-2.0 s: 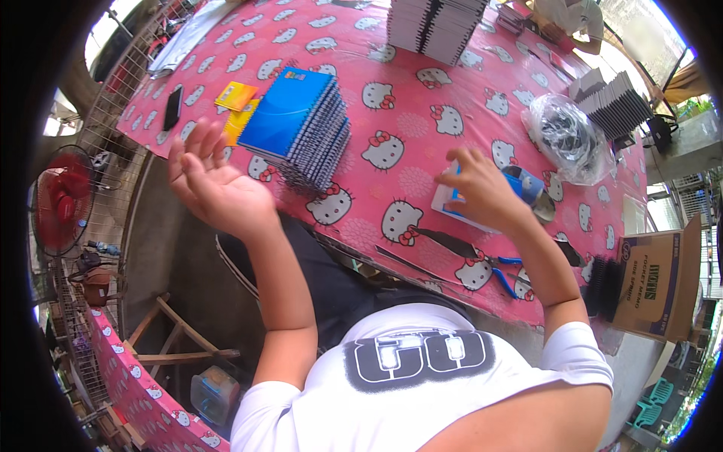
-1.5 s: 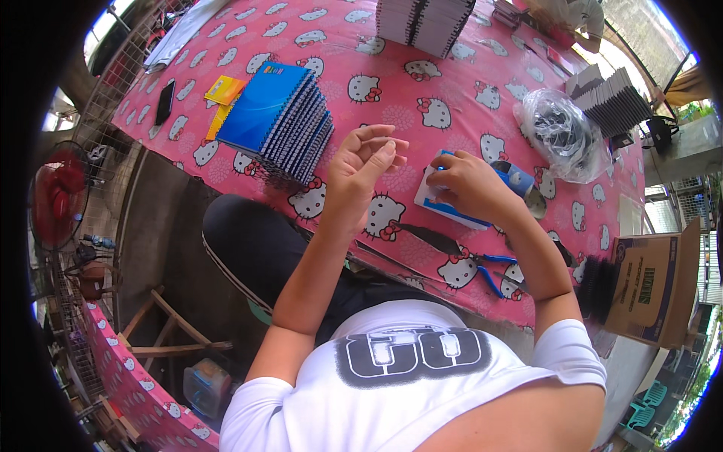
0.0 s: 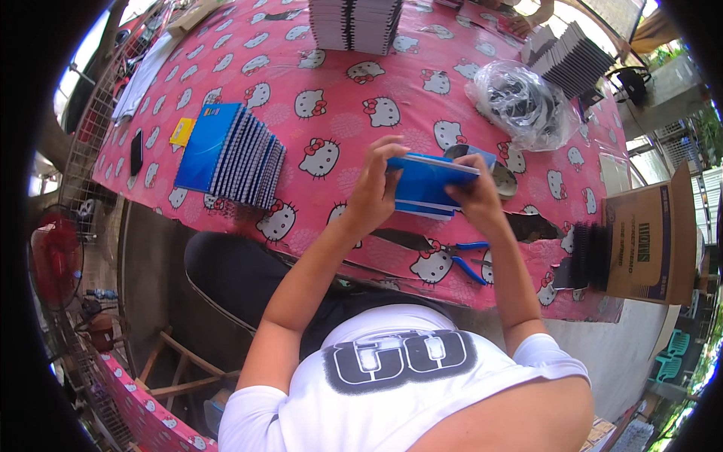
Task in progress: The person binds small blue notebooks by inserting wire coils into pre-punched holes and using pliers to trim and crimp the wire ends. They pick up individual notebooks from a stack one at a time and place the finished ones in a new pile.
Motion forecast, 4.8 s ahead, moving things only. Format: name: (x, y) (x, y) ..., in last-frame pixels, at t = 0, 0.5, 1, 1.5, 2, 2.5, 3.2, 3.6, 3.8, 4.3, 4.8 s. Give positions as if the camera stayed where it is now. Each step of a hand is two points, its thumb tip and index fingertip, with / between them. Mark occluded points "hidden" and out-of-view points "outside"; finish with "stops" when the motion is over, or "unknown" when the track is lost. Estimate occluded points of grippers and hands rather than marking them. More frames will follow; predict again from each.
blue slide sandal: (488, 167) (488, 167) (488, 167) (488, 167) (488, 167) (488, 167) (488, 167) (488, 167) (488, 167) (480, 167) (529, 174)
small blue notebook: (432, 177) (418, 165) (419, 170) (421, 172) (420, 175) (420, 175) (417, 174) (416, 176) (417, 176) (430, 169) (427, 167)
black wire coil: hidden hidden hidden (569, 239) (488, 192) (487, 195) (481, 189) (480, 190) (483, 193) (509, 207) (493, 199)
left hand: (400, 169)/(404, 144) (435, 179)/(449, 162) (432, 179)/(440, 167) (442, 186)/(453, 171) (447, 188)/(450, 175) (446, 188)/(453, 173) (438, 182)/(443, 166) (439, 186)/(438, 179) (438, 186)/(439, 177) (449, 179)/(446, 166) (450, 180)/(447, 152)
right hand: (448, 190)/(458, 166) (449, 193)/(468, 162) (536, 194)/(553, 178) (579, 227)/(583, 226) (478, 196)/(478, 173) (475, 196)/(470, 183) (470, 181)/(473, 174) (462, 184)/(470, 177) (460, 184)/(464, 179) (497, 190)/(504, 174) (498, 165)/(496, 150)

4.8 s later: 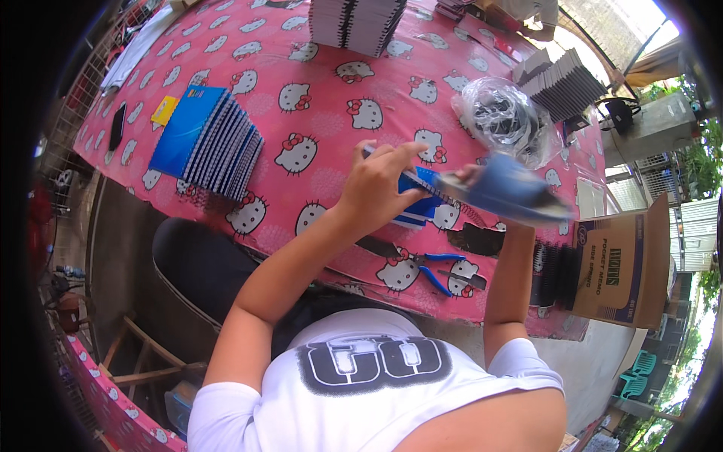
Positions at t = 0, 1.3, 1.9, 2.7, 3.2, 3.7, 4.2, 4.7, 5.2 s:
blue slide sandal: (505, 190) (459, 186) (459, 186) (459, 186) (459, 186) (459, 186) (459, 186) (467, 183) (467, 180)
blue-handled pliers: (428, 267) (429, 264) (424, 226) (412, 261) stops
small blue notebook: (401, 173) (397, 178) (405, 176) (182, 127) stops
small blue notebook: (417, 200) (417, 200) (417, 200) (417, 200) (388, 189) (395, 157) (400, 182) (392, 171) (394, 171)
black wire coil: (465, 210) (420, 188) (421, 178) (161, 111) (162, 118) (162, 118) hidden hidden hidden
left hand: (423, 188)/(423, 160) (404, 209)/(404, 196) (397, 199)/(400, 192) (146, 138)/(142, 143) (135, 144)/(124, 140) (344, 151)/(347, 146) (374, 175)/(379, 149) (412, 186)/(417, 177) (417, 184)/(414, 171)
right hand: (474, 177)/(473, 162) (420, 273)/(431, 247) (407, 240)/(420, 222) (405, 253)/(407, 231) (365, 199)/(357, 190) (399, 169)/(390, 150) (411, 198)/(428, 179) (471, 205)/(492, 195) (523, 223)/(524, 211)

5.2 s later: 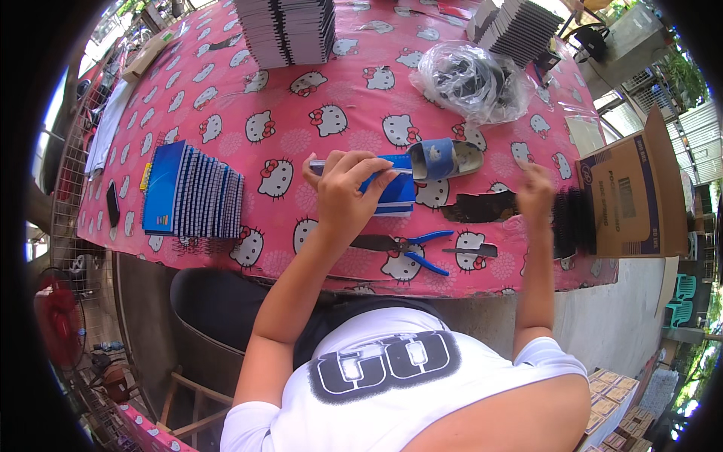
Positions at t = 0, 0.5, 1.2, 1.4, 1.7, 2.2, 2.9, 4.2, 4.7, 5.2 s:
blue slide sandal: (444, 159) (444, 159) (444, 159) (444, 159) (444, 159) (442, 152) (473, 129) (443, 160) stops
blue-handled pliers: (418, 247) (418, 247) (418, 247) (418, 247) (418, 247) (418, 247) (418, 247) (403, 215) (408, 239) (427, 251)
small blue notebook: (361, 168) (356, 173) (355, 172) (357, 172) (357, 175) (372, 170) (373, 180) (367, 175) (367, 176) (314, 206)
black wire coil: (535, 181) (432, 176) (420, 172) (422, 174) (426, 177) (461, 172) (418, 167) (390, 174) (390, 174) (247, 171)
left hand: (390, 173)/(383, 162) (391, 180)/(388, 167) (382, 176)/(387, 160) (385, 177)/(379, 167) (382, 181)/(377, 170) (397, 177)/(389, 162) (368, 167)/(360, 144) (387, 204)/(375, 199) (382, 200)/(373, 196) (293, 207)/(276, 195)
right hand: (518, 180)/(515, 167) (418, 183)/(415, 169) (405, 179)/(410, 162) (403, 177)/(408, 163) (402, 176)/(409, 173) (464, 170)/(465, 148) (430, 146)/(432, 131) (405, 232)/(412, 204) (411, 229)/(393, 227) (326, 224)/(301, 195)

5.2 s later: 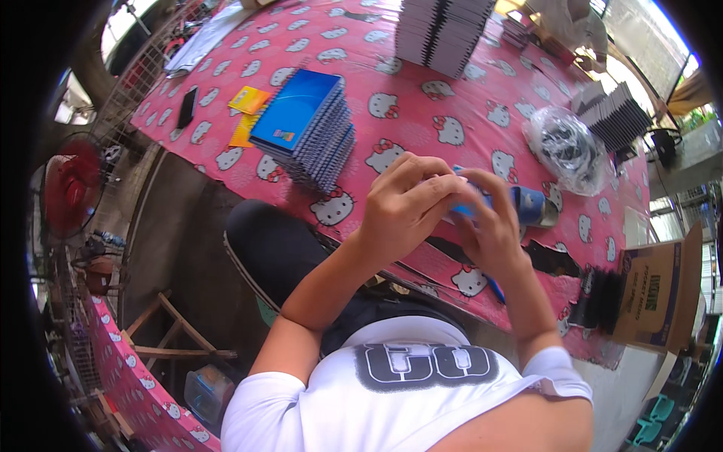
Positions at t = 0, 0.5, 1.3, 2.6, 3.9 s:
small blue notebook: (465, 194) (303, 107) (284, 110) stops
small blue notebook: (480, 203) (480, 203) (468, 197) (498, 200) (474, 184)
black wire coil: (394, 135) (281, 94) hidden hidden hidden
left hand: (445, 186)/(450, 169) (232, 116)/(260, 114) (470, 442)/(523, 392) (465, 185)/(480, 155) (492, 198)/(492, 186)
right hand: (451, 215)/(456, 180) (316, 83)/(327, 68) (468, 214)/(460, 197) (517, 206)/(534, 185) (554, 235)/(560, 220)

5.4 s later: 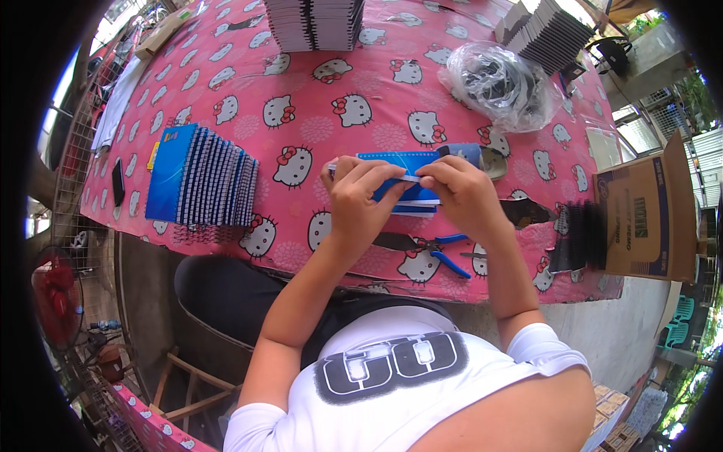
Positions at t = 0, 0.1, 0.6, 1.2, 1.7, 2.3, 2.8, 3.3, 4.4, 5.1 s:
blue slide sandal: (470, 160) (470, 160) (510, 171) (486, 150) (467, 154) (480, 166) (480, 166) (469, 156) (400, 129) (468, 193)
small blue notebook: (375, 174) (375, 175) (395, 166) (398, 167) (402, 165) (395, 165) (398, 168) (400, 170) (401, 175) (394, 172)
black wire coil: (452, 183) (462, 183) (465, 184) (474, 188) (477, 184) (447, 174) (448, 176) (452, 176) (416, 163) (421, 178)
left hand: (405, 184)/(398, 173) (402, 183)/(396, 171) (417, 182)/(404, 163) (403, 176)/(391, 163) (405, 173)/(396, 157) (399, 175)/(396, 161) (396, 176)/(399, 166) (406, 173)/(387, 155) (365, 158)/(360, 129) (409, 205)/(406, 197)
right hand: (434, 179)/(428, 163) (473, 166)/(467, 141) (470, 162)/(468, 142) (462, 159)/(457, 131) (492, 169)/(497, 150) (421, 175)/(423, 158) (420, 170)/(425, 165) (484, 176)/(492, 155) (446, 131)/(441, 112) (448, 252)/(453, 225)

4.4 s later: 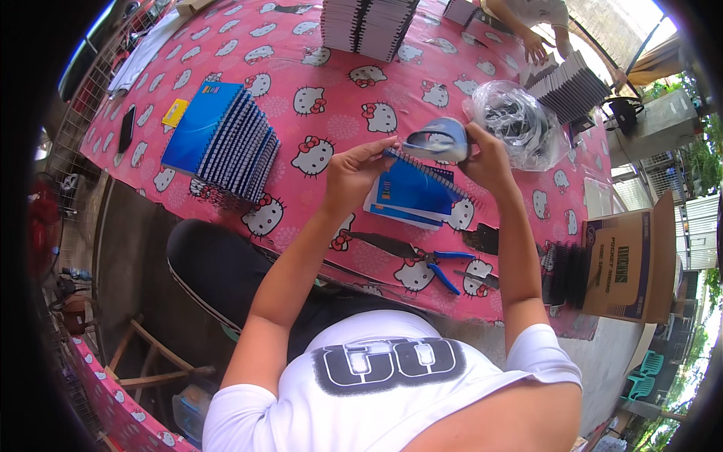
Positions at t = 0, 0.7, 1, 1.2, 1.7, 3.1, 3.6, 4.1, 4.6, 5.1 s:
blue slide sandal: (438, 141) (493, 205) (493, 205) (493, 205) (493, 205) (493, 205) (493, 205) (497, 198) stops
blue-handled pliers: (438, 264) (443, 260) (440, 231) (430, 253) (440, 265) stops
small blue notebook: (416, 186) (411, 183) (419, 182) (415, 183) (192, 117) (199, 123) stops
small blue notebook: (407, 209) (407, 209) (407, 209) (407, 209) (407, 209) (428, 154) (421, 186) (411, 175) (417, 175) (415, 181)
black wire coil: (434, 177) (437, 191) (439, 186) (436, 187) (169, 103) (180, 115) hidden hidden hidden hidden
black wire coil: hidden hidden hidden hidden hidden hidden hidden hidden (528, 226) (474, 206)
left hand: (389, 163)/(391, 135) (422, 214)/(422, 205) (423, 213)/(422, 203) (417, 208)/(417, 204) (154, 130)/(150, 138) (381, 158)/(386, 156) (386, 186)/(400, 159) (431, 189)/(435, 172) (434, 189)/(434, 174) (433, 196)/(433, 180)
right hand: (464, 155)/(464, 138) (442, 268)/(452, 243) (437, 249)/(452, 222) (437, 243)/(423, 235) (451, 241)/(461, 226) (424, 187)/(411, 157) (424, 202)/(444, 183) (498, 217)/(510, 208) (523, 226)/(522, 212) (467, 206)/(461, 194)

